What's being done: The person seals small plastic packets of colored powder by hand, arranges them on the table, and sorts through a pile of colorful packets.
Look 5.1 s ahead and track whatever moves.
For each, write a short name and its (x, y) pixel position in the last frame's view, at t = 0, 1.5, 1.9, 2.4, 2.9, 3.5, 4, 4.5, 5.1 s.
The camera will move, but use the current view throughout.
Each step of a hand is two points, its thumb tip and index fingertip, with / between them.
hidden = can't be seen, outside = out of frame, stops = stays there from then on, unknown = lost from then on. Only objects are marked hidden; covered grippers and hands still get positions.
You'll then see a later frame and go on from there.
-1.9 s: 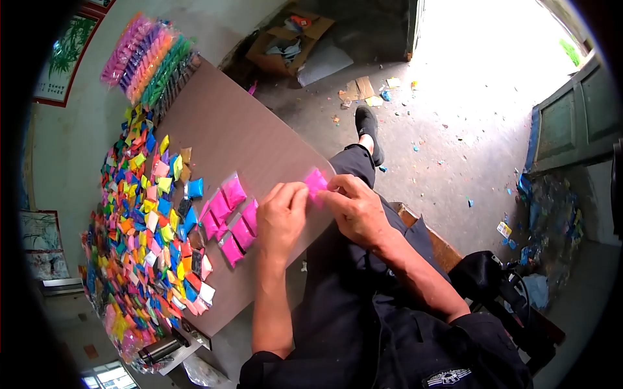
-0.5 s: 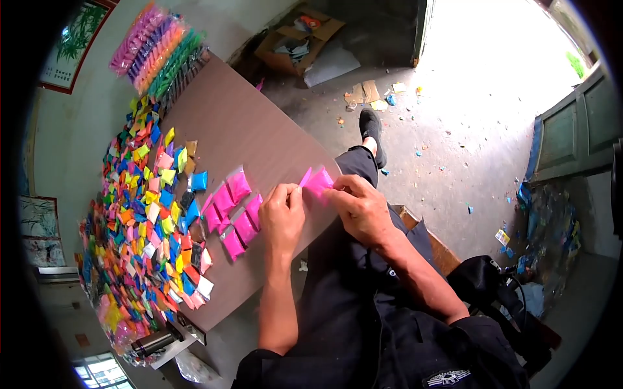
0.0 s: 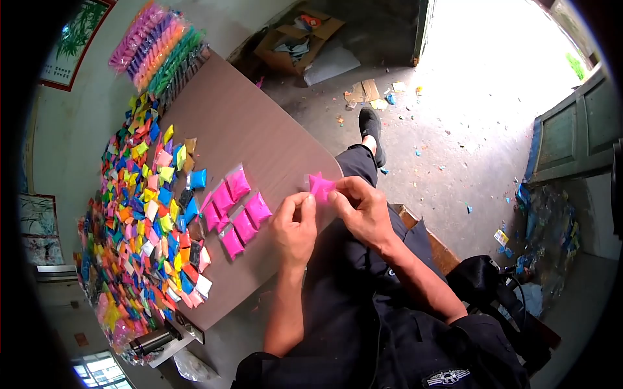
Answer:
pink powder packet: (321, 188) (327, 194) (331, 200) (336, 204) stops
thin pink plastic tool: (311, 183) (310, 178) (322, 188) (329, 200) (329, 184) hidden hidden (325, 198) (326, 194)
left hand: (309, 197)/(307, 194) (301, 189)/(299, 190) (317, 200)/(316, 202) (323, 210)/(322, 207) (320, 193)/(318, 192) (329, 204)/(327, 205) (327, 202)/(325, 203) (320, 207)/(322, 196) (321, 199)/(321, 199)
right hand: (331, 195)/(335, 187) (341, 194)/(344, 188) (341, 188)/(349, 181) (344, 197)/(343, 185) (343, 197)/(342, 183) (347, 191)/(346, 183) stops

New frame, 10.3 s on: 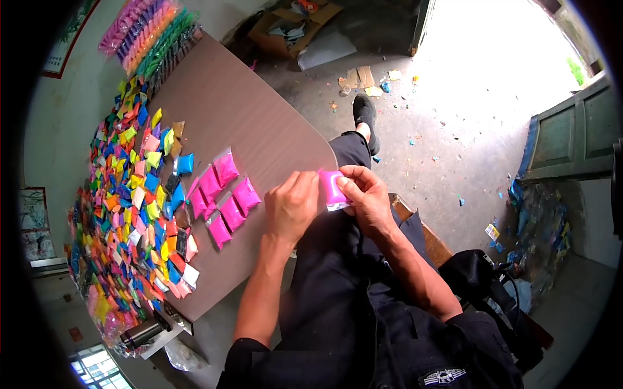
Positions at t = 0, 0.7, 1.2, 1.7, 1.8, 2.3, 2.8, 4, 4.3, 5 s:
pink powder packet: (333, 189) (330, 191) (328, 192) (359, 171) (353, 172) (290, 216) (231, 236) (217, 228) stops
thin pink plastic tool: (319, 172) hidden hidden (302, 172) (298, 175) (221, 225) (203, 245) (214, 242) stops
left hand: (316, 179)/(315, 179) (322, 188)/(319, 190) (320, 183)/(316, 184) (294, 178)/(296, 176) (290, 184)/(291, 178) (211, 240)/(210, 233) (196, 256)/(191, 252) (198, 254)/(195, 249) (200, 253)/(196, 249) (180, 245)/(178, 247)
right hand: (341, 178)/(340, 171) (337, 181)/(339, 172) (331, 190)/(338, 175) (370, 168)/(367, 159) (361, 174)/(360, 163) (303, 228)/(288, 219) (237, 244)/(220, 244) (224, 253)/(212, 250) (230, 253)/(224, 249) (258, 202)/(260, 204)

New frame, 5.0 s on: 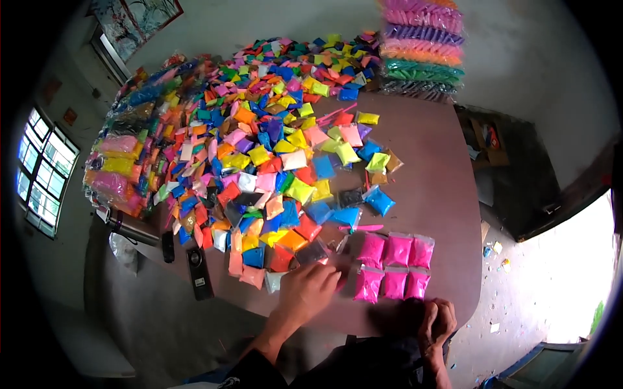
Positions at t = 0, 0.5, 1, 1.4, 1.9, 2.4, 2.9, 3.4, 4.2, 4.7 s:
thin pink plastic tool: (341, 283) (328, 295) stops
pink powder packet: hidden hidden hidden (301, 93) (301, 92) (338, 91) (312, 98) (270, 122) (407, 251) (457, 316)
left hand: (337, 274)/(331, 272) (332, 138)/(330, 131) (301, 81)/(294, 75) (305, 97)/(299, 86) (301, 97)/(294, 94) (336, 96)/(338, 84) (313, 103)/(307, 93) (279, 125)/(275, 125) (411, 251)/(409, 253) (454, 312)/(456, 313)

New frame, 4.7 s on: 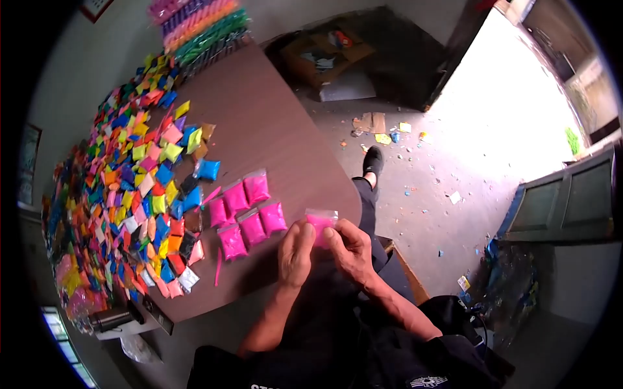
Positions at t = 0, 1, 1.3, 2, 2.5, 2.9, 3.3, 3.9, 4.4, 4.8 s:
pink powder packet: (320, 227) (381, 228) (377, 224) (366, 206) (359, 199) (354, 200) (342, 207) (327, 230) (326, 235) (330, 231)
left hand: (306, 226)/(318, 224) (376, 217)/(372, 218) (384, 225)/(379, 226) (366, 215)/(359, 225) (361, 211)/(356, 219) (356, 213)/(353, 221) (343, 217)/(343, 225) (318, 222)/(321, 227) (318, 224)/(317, 236) (325, 227)/(322, 238)
right hand: (326, 231)/(324, 231) (383, 228)/(384, 223) (389, 224)/(384, 221) (374, 206)/(365, 202) (370, 196)/(359, 201) (363, 197)/(354, 203) (353, 207)/(344, 203) (335, 224)/(333, 218) (333, 228)/(332, 229) (337, 222)/(333, 221)

